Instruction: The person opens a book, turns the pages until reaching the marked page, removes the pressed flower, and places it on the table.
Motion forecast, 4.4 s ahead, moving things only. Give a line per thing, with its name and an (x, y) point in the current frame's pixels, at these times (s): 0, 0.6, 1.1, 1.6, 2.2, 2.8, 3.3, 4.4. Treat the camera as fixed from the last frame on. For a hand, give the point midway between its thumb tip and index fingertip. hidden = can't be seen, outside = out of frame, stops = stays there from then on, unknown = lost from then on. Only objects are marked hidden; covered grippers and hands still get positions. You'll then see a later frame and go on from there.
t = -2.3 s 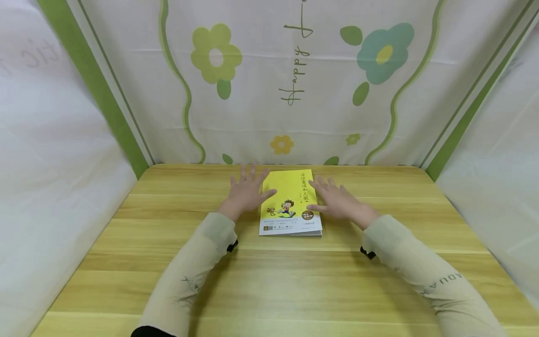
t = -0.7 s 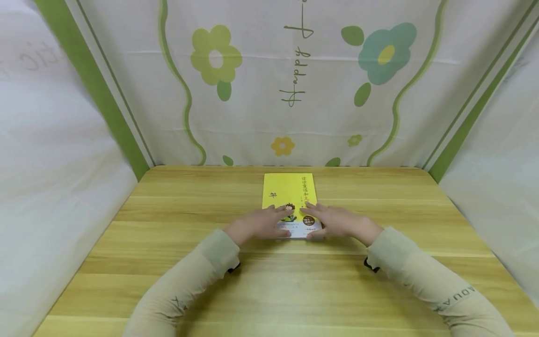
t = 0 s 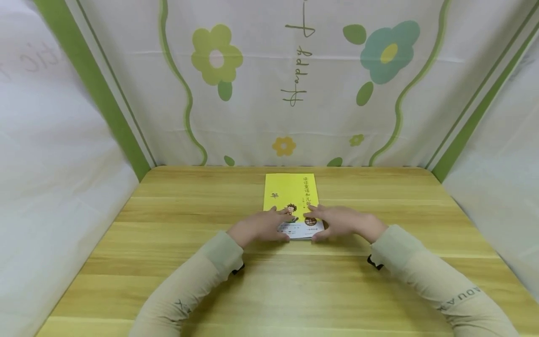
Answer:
left hand: (294, 230) (297, 230) (297, 228) (295, 224) (299, 218) (299, 219) (297, 210) (284, 191)
right hand: (308, 229) (309, 225) (308, 222) (313, 211) (323, 217) (311, 231) stops

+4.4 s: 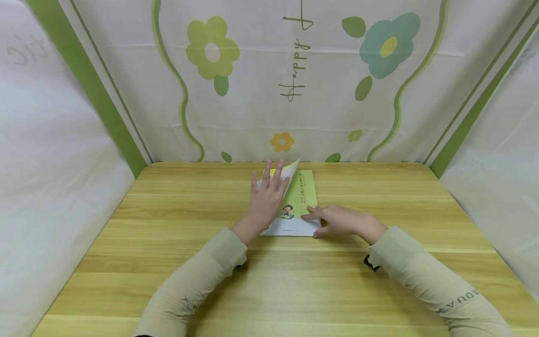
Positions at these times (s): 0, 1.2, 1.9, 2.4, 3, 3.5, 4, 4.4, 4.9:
yellow-covered children's book: (286, 201) (269, 201) stops
left hand: (282, 188) (261, 196) unknown

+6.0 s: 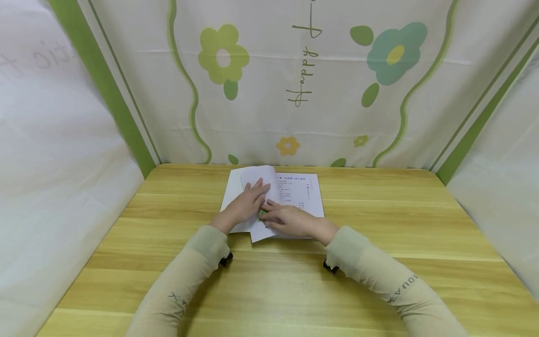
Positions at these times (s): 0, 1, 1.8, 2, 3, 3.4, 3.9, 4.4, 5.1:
right hand: (262, 222) (284, 223) (301, 232) (302, 232) (314, 223) (315, 218) (310, 194) (293, 199) (273, 213)

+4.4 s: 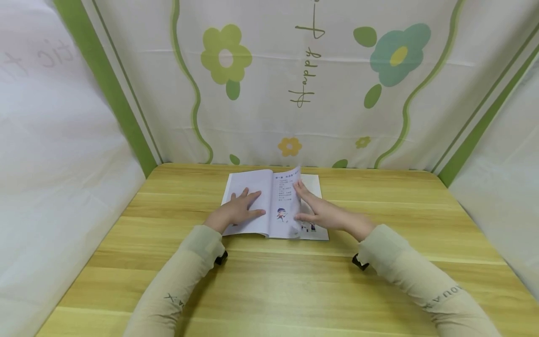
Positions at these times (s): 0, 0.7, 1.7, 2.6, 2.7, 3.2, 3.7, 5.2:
right hand: (294, 200) (275, 213) (265, 222) (259, 227) (259, 228) (264, 226) (277, 226) (309, 234)

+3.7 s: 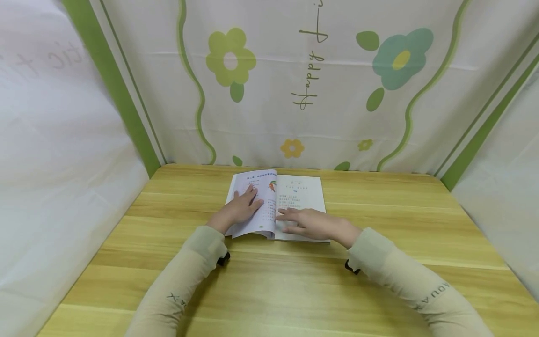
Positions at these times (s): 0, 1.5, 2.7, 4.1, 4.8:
right hand: (279, 227) (311, 235) (320, 225) (297, 185) (276, 201)

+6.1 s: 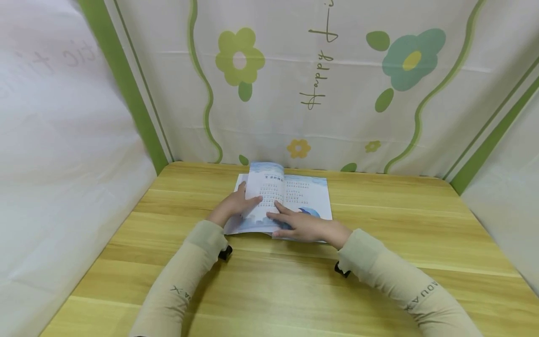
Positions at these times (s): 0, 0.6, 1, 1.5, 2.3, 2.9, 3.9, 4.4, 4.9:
left hand: (251, 190) (262, 195) (259, 194) (262, 198) unknown
right hand: (269, 226) (279, 227) (298, 230) (313, 234) (321, 229) (321, 214) (312, 182) (278, 205) (271, 223)

